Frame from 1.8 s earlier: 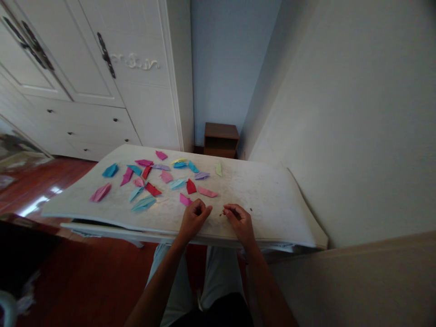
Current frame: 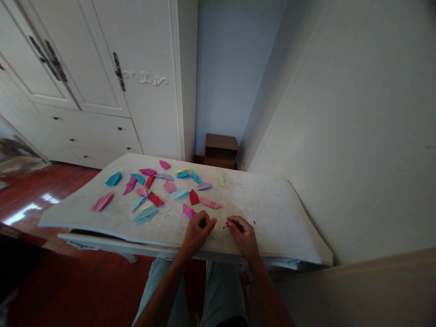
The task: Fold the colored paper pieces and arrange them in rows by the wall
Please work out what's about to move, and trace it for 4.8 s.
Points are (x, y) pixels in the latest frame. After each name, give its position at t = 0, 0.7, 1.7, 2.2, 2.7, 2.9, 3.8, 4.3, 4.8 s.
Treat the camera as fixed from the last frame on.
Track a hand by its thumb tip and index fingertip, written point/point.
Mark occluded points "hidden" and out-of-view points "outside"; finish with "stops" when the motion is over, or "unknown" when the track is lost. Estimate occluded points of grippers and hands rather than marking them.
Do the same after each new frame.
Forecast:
light pink folded paper boat: (210, 203) (210, 203) (220, 211) (219, 219) (221, 218) (219, 213) (279, 185) (282, 184) (283, 182)
left hand: (215, 219)/(207, 226) (216, 220)/(207, 227) (213, 212)/(212, 208) (214, 216)/(213, 224) (215, 215)/(214, 223) (213, 211)/(212, 219) (214, 213)/(215, 219) (212, 211)/(212, 214) (213, 212)/(212, 215)
right hand: (229, 222)/(227, 219) (225, 213)/(226, 205) (228, 214)/(228, 217) (230, 216)/(230, 221) (234, 217)/(232, 220) (228, 218)/(226, 220) (279, 184)/(278, 189) (284, 183)/(284, 187) (276, 188)/(276, 183)

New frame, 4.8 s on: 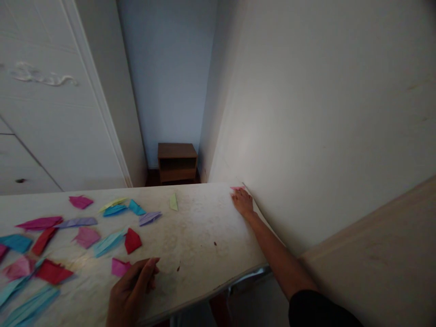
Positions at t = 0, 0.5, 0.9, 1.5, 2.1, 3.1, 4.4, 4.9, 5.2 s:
magenta folded paper boat: (121, 268) (121, 268) (121, 268) (121, 268) (134, 266) (204, 209) (223, 188) stops
left hand: (155, 264)/(158, 263) (155, 261)/(158, 262) (154, 263)/(160, 265) (145, 273)/(152, 277) (124, 280)/(126, 269) (194, 211)/(190, 210) (223, 190)/(222, 183) stops
right hand: (233, 195)/(233, 190) (233, 194)/(235, 189) (233, 195)/(235, 188) (197, 242)/(194, 242) (193, 246)/(189, 243) (193, 244)/(189, 244) (194, 242)/(189, 242) stops

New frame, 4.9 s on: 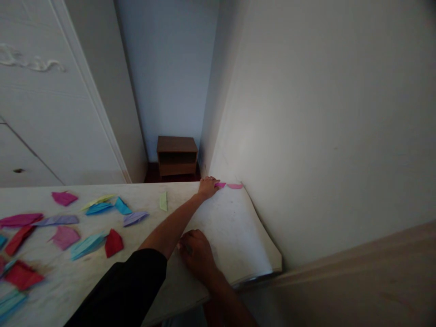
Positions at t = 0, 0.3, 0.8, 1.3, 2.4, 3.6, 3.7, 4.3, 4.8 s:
wide red folded paper boat: (114, 243) (114, 243) (114, 243) (114, 243) (113, 245) (131, 270) (152, 259) (250, 220) (250, 219)
left hand: (220, 186)/(220, 182) (220, 186)/(220, 181) (204, 193)/(207, 189) (165, 255)/(169, 251) (119, 297)/(132, 286) (117, 290)/(125, 288) (128, 286)/(130, 290) (134, 271)/(136, 275) (133, 273)/(136, 275)
right hand: (180, 245)/(177, 245) (181, 244)/(177, 244) (183, 242)/(177, 245) (182, 245)/(178, 246) (114, 251)/(121, 243) (128, 287)/(138, 271) (155, 268)/(161, 258) (255, 223)/(253, 218) (257, 222)/(257, 217)

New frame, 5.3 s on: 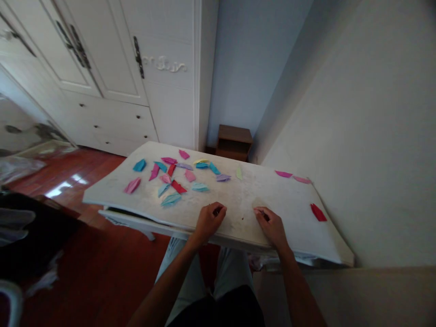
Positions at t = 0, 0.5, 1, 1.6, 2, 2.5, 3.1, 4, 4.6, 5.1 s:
long red folded paper boat: (178, 187) (178, 187) (180, 189) (189, 188) (197, 187) (267, 172) stops
left hand: (225, 208)/(225, 213) (164, 196)/(159, 192) (183, 193)/(178, 184) (185, 188)/(185, 191) (186, 179)/(187, 180) (260, 164)/(256, 166) (259, 165)/(258, 166) (269, 171)/(268, 168) stops
right hand: (256, 211)/(253, 210) (251, 210)/(249, 209) (251, 210)/(248, 208) stops

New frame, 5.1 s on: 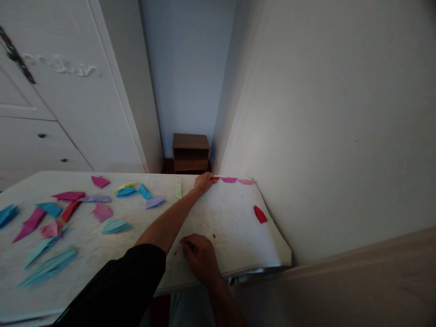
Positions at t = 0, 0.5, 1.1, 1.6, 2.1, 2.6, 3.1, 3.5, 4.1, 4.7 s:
pale green folded paper boat: (178, 190) (178, 190) (178, 190) (178, 190) (174, 194) (150, 217) (238, 189) (250, 192) (246, 195) (221, 204)
left hand: (216, 181)/(216, 176) (207, 186)/(206, 183) (151, 255)/(156, 249) (117, 258)/(126, 253) (115, 258)/(124, 252) (122, 257)/(130, 251) (146, 241)/(151, 238) (148, 241)/(153, 237) stops
right hand: (184, 245)/(178, 244) (186, 242)/(181, 241) (184, 242)/(183, 241) (175, 197)/(182, 194) (176, 200)/(181, 199) (161, 220)/(167, 216) (245, 185)/(246, 188) (255, 187)/(258, 188) (249, 196)/(245, 195) (226, 209)/(224, 209)

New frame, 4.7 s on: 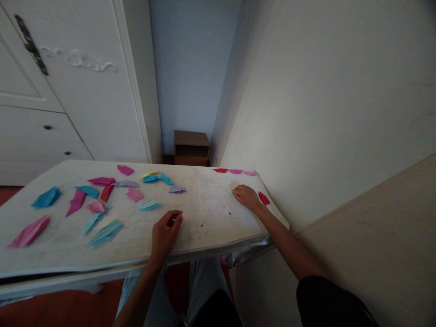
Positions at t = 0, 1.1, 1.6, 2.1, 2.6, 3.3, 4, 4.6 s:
pale green folded paper boat: (233, 189) (252, 178) stops
slim blue folded paper boat: (166, 180) (166, 180) (166, 180) (166, 180) (166, 180) (166, 180) (169, 183) (184, 179)
left hand: (182, 215)/(182, 214) (182, 215)/(181, 213) (182, 213)/(181, 212) (182, 213)/(181, 211) (181, 214)/(182, 212) (155, 210)/(158, 209) (162, 184)/(168, 180) (181, 178)/(182, 180)
right hand: (236, 194)/(233, 195) (253, 182)/(255, 180) (252, 183)/(255, 180) (260, 177)/(258, 178) (247, 176)/(241, 172) (204, 206)/(201, 206) stops

